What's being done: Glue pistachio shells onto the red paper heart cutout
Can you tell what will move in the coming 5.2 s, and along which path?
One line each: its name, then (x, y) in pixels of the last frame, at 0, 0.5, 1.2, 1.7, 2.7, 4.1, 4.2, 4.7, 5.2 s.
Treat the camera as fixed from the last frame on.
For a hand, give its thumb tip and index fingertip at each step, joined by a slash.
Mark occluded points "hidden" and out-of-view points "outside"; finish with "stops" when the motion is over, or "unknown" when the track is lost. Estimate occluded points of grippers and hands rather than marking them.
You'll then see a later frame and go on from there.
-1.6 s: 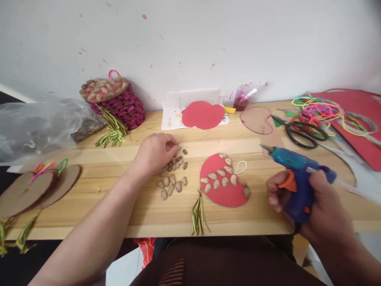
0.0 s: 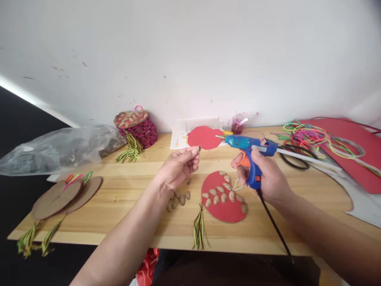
blue hot glue gun: (251, 150) (250, 156) (255, 158) (254, 167) (254, 169) (252, 169) (253, 170) (251, 173) (251, 173)
pistachio shell: (199, 148) (205, 154) (207, 156) stops
left hand: (200, 149)/(197, 152) (207, 158)/(203, 159) (209, 158)/(204, 161) (208, 158)/(206, 160) (209, 159)/(206, 161) (206, 160)/(205, 158) stops
right hand: (252, 147)/(240, 162) (250, 156)/(241, 173) (252, 161)/(243, 172) (245, 174)/(247, 186) (243, 176)/(243, 184) (243, 178)/(245, 185) (243, 179)/(246, 185) (241, 184)/(242, 187) (240, 185)/(241, 188)

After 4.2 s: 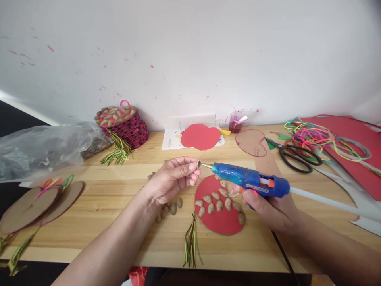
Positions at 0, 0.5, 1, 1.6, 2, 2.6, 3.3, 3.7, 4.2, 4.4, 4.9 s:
blue hot glue gun: (252, 180) (250, 184) (250, 184) (250, 183) (250, 182) (250, 171) (245, 163) (243, 163) stops
pistachio shell: (199, 164) (198, 163) (198, 163) (197, 163) (197, 163) (194, 162) (213, 178) (214, 176) hidden hidden hidden
left hand: (198, 166)/(197, 163) (197, 164)/(196, 165) (197, 165)/(196, 165) (197, 164)/(196, 166) (196, 164)/(195, 167) (193, 162)/(192, 165) (212, 182)/(212, 181) (211, 181)/(213, 180) (209, 179)/(211, 180) stops
right hand: (241, 191)/(244, 199) (239, 196)/(239, 201) (238, 197)/(239, 201) (238, 196)/(237, 199) (238, 196)/(237, 198) (242, 173)/(237, 183) (242, 159)/(234, 176) (239, 159)/(233, 176) (238, 160)/(234, 179) stops

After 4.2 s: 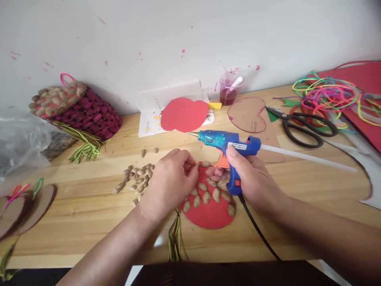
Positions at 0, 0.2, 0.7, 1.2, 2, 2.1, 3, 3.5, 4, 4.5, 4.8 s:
left hand: (194, 168)/(195, 170) (193, 168)/(194, 170) (192, 167)/(193, 169) (192, 167)/(194, 168) (192, 165)/(196, 166) (192, 165)/(196, 166) (190, 163)/(197, 169) (140, 165)/(145, 166) (108, 189)/(115, 190) (147, 185)/(158, 182) (136, 184)/(146, 180)

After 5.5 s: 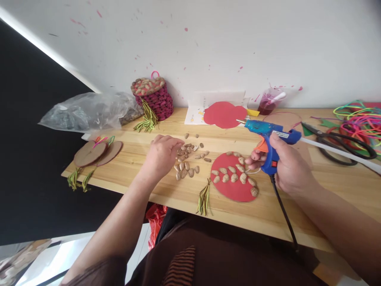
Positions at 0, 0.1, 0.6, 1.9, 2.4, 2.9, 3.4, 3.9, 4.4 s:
blue hot glue gun: (271, 137) (272, 137) (271, 138) (274, 137) (274, 137) (274, 136) (288, 134) (284, 144) (281, 147)
pistachio shell: hidden hidden hidden hidden hidden (197, 148) (229, 125) (227, 132) (227, 132)
left hand: (179, 144)/(182, 146) (174, 144)/(179, 142) (185, 152)/(188, 153) (190, 154)/(193, 154) (190, 155)/(192, 157) (194, 151)/(195, 151) (230, 127)/(223, 132) (228, 132)/(221, 139) (227, 132)/(223, 137)
right hand: (271, 132)/(257, 148) (271, 132)/(258, 148) (270, 133)/(258, 149) (274, 131)/(260, 146) (273, 131)/(260, 148) (275, 131)/(259, 148) (287, 131)/(267, 145) (280, 147)/(261, 156) (273, 150)/(260, 164)

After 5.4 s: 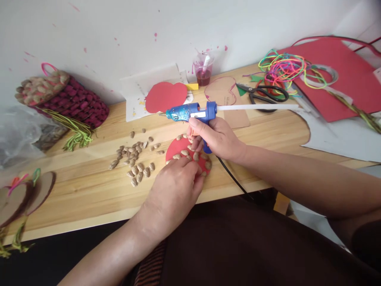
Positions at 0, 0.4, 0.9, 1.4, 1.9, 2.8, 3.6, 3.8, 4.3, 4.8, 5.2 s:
blue hot glue gun: (193, 114) (193, 114) (196, 111) (214, 113) (267, 166) (258, 216) (251, 217) (251, 218) (251, 215) stops
left hand: (203, 174)/(200, 180) (204, 173)/(200, 180) (199, 173)/(198, 174) (202, 175)/(202, 174) (200, 172)/(203, 172) (175, 204)/(177, 191) (172, 210)/(176, 193) (172, 209)/(177, 193) (171, 207)/(176, 193) stops
right hand: (189, 116)/(190, 136) (189, 116)/(190, 137) (191, 113)/(192, 134) (210, 116)/(204, 139) (264, 168)/(247, 175) (250, 229)/(234, 233) (241, 233)/(231, 242) (239, 231)/(230, 242) (240, 229)/(231, 239) (240, 231)/(234, 246) (240, 227)/(233, 242)

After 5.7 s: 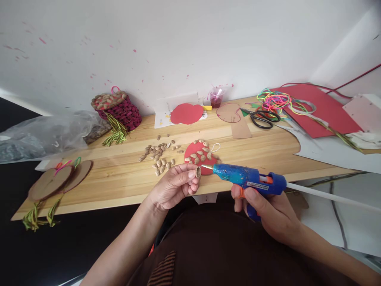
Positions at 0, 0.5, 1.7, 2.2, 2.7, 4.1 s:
blue hot glue gun: (251, 180) (246, 179) (247, 188) (247, 188) (247, 188) (256, 159)
left hand: (197, 173)/(195, 177) (198, 172)/(197, 180) (197, 170)/(192, 173) (197, 170)/(192, 174) (197, 169)/(193, 173) (203, 168)/(199, 167)
right hand: (245, 189)/(234, 198) (240, 187)/(239, 205) (238, 199)/(235, 208) (238, 198)/(236, 208) (238, 198)/(236, 207) (252, 160)/(242, 171)

